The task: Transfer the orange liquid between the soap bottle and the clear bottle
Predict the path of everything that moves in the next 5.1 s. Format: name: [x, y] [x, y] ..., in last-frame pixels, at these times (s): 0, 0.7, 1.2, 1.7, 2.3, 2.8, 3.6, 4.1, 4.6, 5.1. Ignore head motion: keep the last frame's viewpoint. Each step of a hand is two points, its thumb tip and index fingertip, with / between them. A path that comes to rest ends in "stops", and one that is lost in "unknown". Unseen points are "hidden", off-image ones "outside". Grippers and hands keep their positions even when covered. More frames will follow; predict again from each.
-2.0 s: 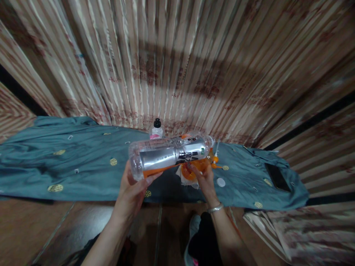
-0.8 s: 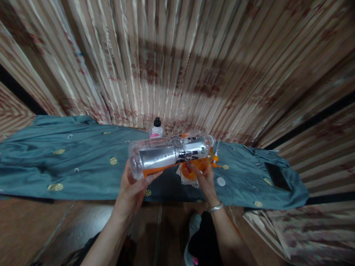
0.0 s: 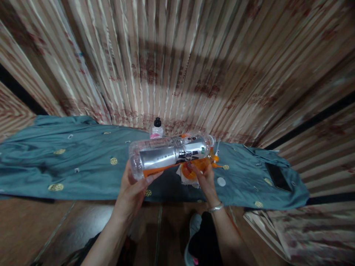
left hand: [156, 171]/[145, 154] [156, 171]/[146, 154] [156, 172]/[145, 153] [157, 172]/[145, 154] [156, 172]/[145, 154] [157, 172]/[146, 153] [156, 171]/[146, 155] [156, 172]/[145, 155] [156, 172]/[146, 157] [157, 173]/[148, 161]

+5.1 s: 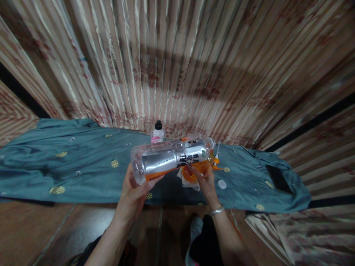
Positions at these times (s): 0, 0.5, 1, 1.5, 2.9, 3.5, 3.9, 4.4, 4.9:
left hand: [158, 176]/[149, 164] [158, 175]/[148, 160] [157, 177]/[148, 161] [158, 178]/[148, 162] [158, 176]/[147, 157] [157, 177]/[146, 156] [157, 177]/[145, 157] [159, 177]/[145, 157] [160, 177]/[148, 160]

